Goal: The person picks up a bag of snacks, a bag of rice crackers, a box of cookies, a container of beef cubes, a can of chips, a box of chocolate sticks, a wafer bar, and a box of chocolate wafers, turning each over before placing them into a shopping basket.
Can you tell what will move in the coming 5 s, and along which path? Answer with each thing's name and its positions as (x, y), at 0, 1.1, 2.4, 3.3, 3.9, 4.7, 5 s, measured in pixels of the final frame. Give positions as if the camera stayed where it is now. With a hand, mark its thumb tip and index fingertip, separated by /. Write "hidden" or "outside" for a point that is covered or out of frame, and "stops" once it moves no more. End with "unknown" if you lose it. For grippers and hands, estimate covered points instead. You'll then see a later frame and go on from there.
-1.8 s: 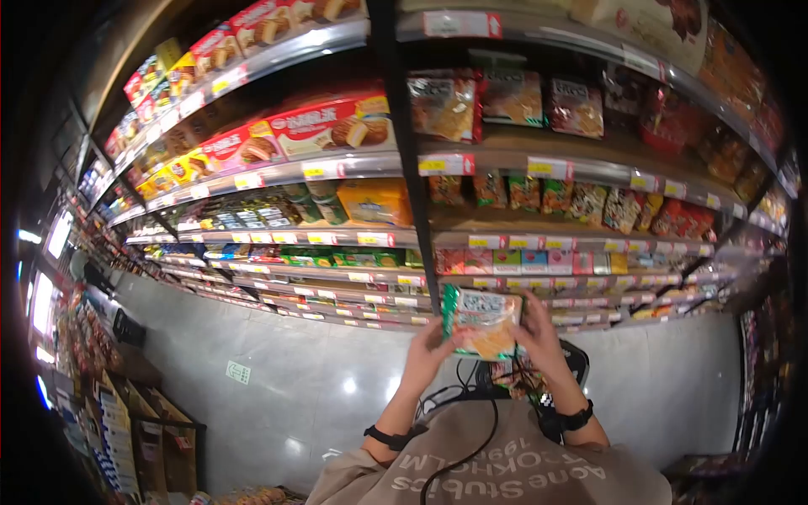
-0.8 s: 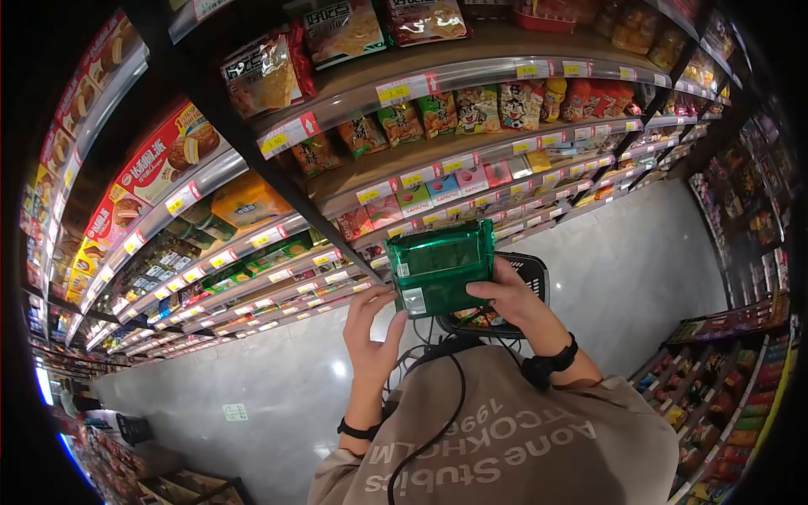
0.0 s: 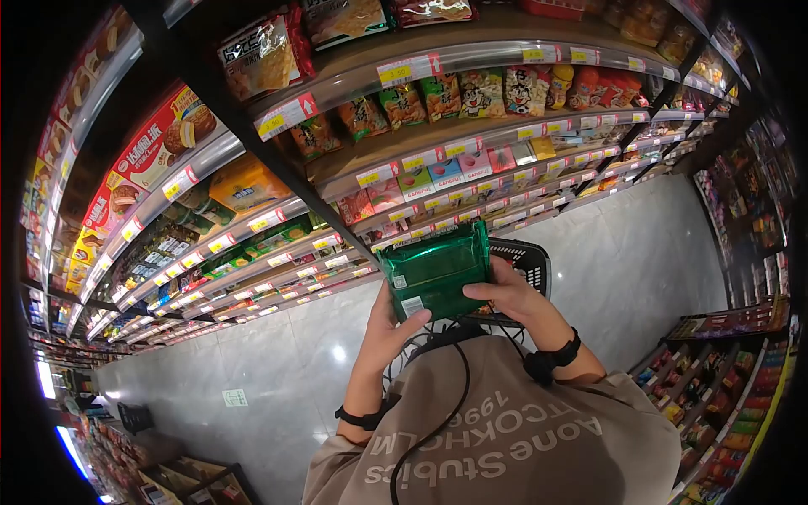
green cracker bag: (437, 271) (487, 240) (510, 287) hidden hidden hidden hidden
left hand: (429, 312)/(409, 268) (448, 325)/(441, 298) (478, 325)/(474, 308) (319, 402)/(312, 385) (288, 415)/(283, 402) (209, 346)/(210, 337) (193, 328)/(193, 321)
right hand: (465, 292)/(453, 263) (501, 245)/(498, 241) (528, 291)/(528, 293) (426, 263)/(425, 263) (323, 263)/(322, 262) (193, 266)/(188, 258) (190, 262)/(186, 253)

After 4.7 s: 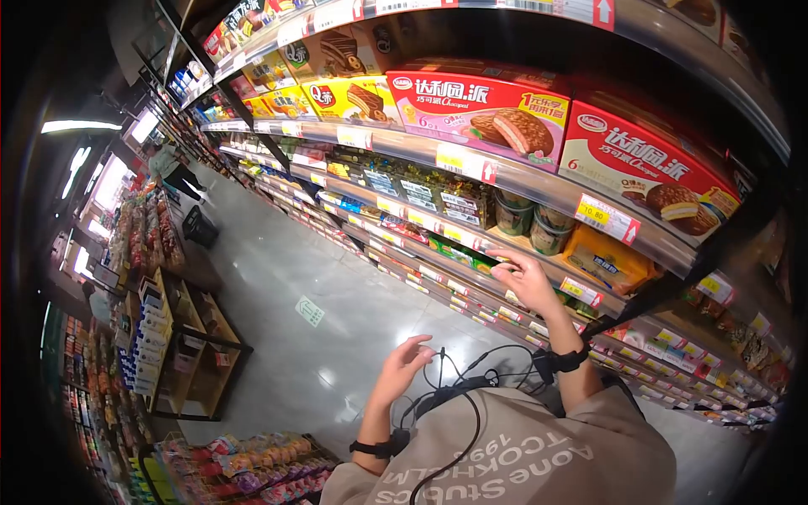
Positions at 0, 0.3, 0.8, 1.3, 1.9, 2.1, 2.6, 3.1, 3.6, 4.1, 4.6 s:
blue-label beef cube box: (383, 179) (383, 179) (383, 179) (383, 179) (371, 172) (353, 179) (436, 293) (537, 458) outside outside outside
left hand: (429, 353)/(431, 340) (420, 316)/(422, 306) (380, 207)/(378, 193) (377, 177)/(372, 157) (361, 180)/(358, 156) (344, 187)/(338, 162) (424, 286)/(438, 257) (503, 472)/(561, 424) outside/(565, 498) outside outside
right hand: (494, 272)/(489, 254) (496, 265)/(491, 246) (505, 259)/(506, 244) (495, 259)/(495, 248) (462, 261)/(467, 253) (455, 266)/(461, 257) (423, 330)/(474, 290) (516, 492)/(565, 480) outside outside outside

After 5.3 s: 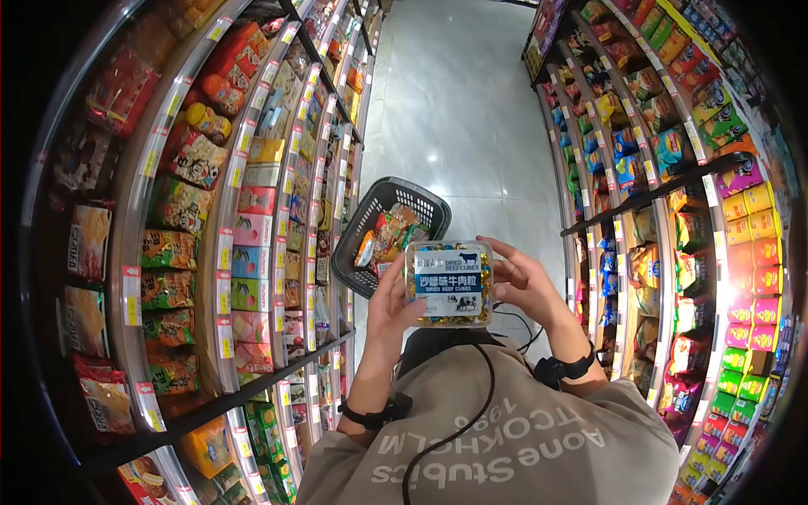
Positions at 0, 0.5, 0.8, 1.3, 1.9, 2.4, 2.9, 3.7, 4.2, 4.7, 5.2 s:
blue-label beef cube box: (448, 284) (458, 234) (476, 217) (473, 215) (396, 219) (358, 205) (370, 203) (352, 220) (385, 212) (407, 217) hidden
left hand: (423, 307)/(403, 253) (433, 250)/(417, 205) (451, 226)/(440, 189) (447, 223)/(439, 184) (371, 240)/(352, 210) (352, 231)/(314, 215) (378, 221)/(333, 232) (359, 236)/(313, 257) (378, 289)/(365, 288) (434, 309)/(428, 309) (390, 399)/(382, 396)
right hand: (490, 290)/(480, 240) (500, 242)/(491, 199) (517, 227)/(510, 187) (517, 223)/(512, 183) (430, 202)/(413, 175) (383, 173)/(355, 159) (379, 167)/(345, 167) (367, 194)/(322, 190) (386, 211)/(387, 197) (407, 218)/(403, 203) (406, 243)/(408, 238)

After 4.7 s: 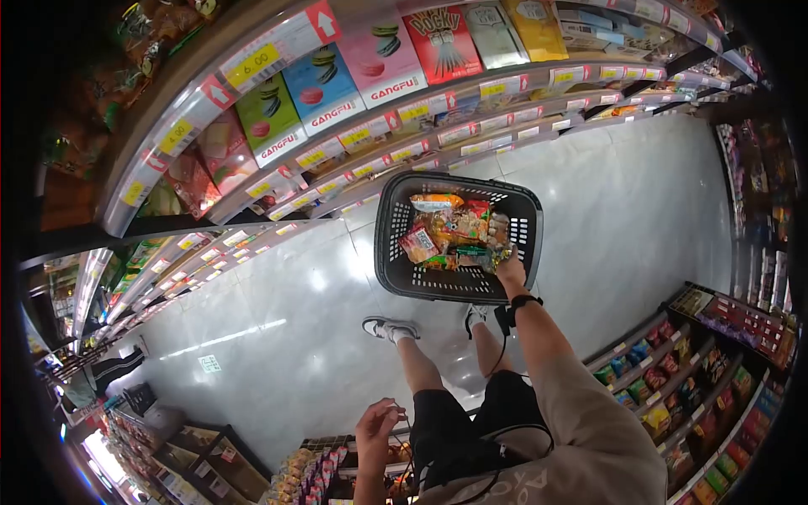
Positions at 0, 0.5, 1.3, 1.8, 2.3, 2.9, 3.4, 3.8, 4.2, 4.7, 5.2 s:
green-label beef cube box: hidden hidden hidden (66, 305) (66, 305) (66, 305) (66, 305) (66, 305) (65, 307) (63, 358) (91, 370)
left hand: (396, 413)/(392, 401) (260, 460)/(256, 441) (200, 486)/(197, 476) (139, 444)/(137, 436) (100, 382)/(97, 373) (60, 327)/(51, 318) (60, 317)/(56, 313) (63, 321)/(58, 315) (66, 323)/(56, 314) (66, 371)/(53, 363) (85, 393)/(72, 374)
right hand: (499, 260)/(515, 244) (469, 302)/(476, 293) (157, 358)/(161, 347) (93, 356)/(90, 348) (72, 348)/(69, 339) (70, 345)/(67, 332) (76, 346)/(73, 333) (77, 347)/(73, 335) (80, 346)/(78, 332) (87, 348)/(77, 333) (91, 381)/(82, 354)

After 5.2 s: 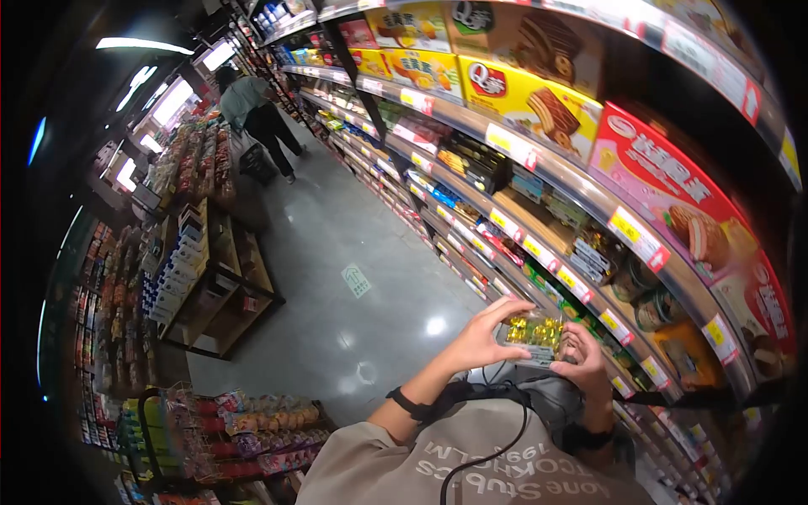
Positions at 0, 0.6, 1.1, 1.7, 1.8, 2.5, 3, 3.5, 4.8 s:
green-label beef cube box: (534, 338) (573, 421) (531, 502) outside outside outside outside stops
left hand: (528, 357)/(533, 308) (552, 432)/(572, 378) outside/(539, 476) outside outside outside outside stops
right hand: (550, 369)/(559, 327) (600, 440)/(598, 418) outside outside outside outside outside unknown

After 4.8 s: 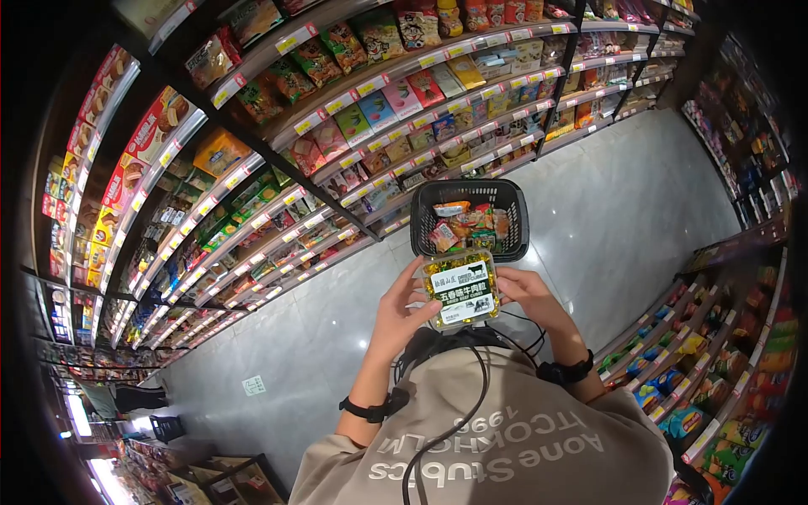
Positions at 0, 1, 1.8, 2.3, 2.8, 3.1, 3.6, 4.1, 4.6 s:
green-label beef cube box: (462, 289) (303, 333) (239, 336) (266, 284) (264, 294) (277, 278) (419, 213) (491, 248) (494, 241)
left hand: (440, 305)/(420, 259) (301, 318)/(319, 282) (232, 321)/(251, 295) (246, 284)/(265, 274) (251, 305)/(255, 287) (254, 313)/(261, 286) (272, 306)/(280, 283) (360, 240)/(370, 229) (408, 219)/(407, 220)
right hand: (498, 280)/(482, 273) (453, 278)/(441, 271) (352, 272)/(348, 267) (306, 281)/(306, 263) (277, 295)/(276, 262) (280, 271)/(283, 245) (428, 208)/(433, 215) (493, 244)/(499, 251) (496, 234)/(513, 244)

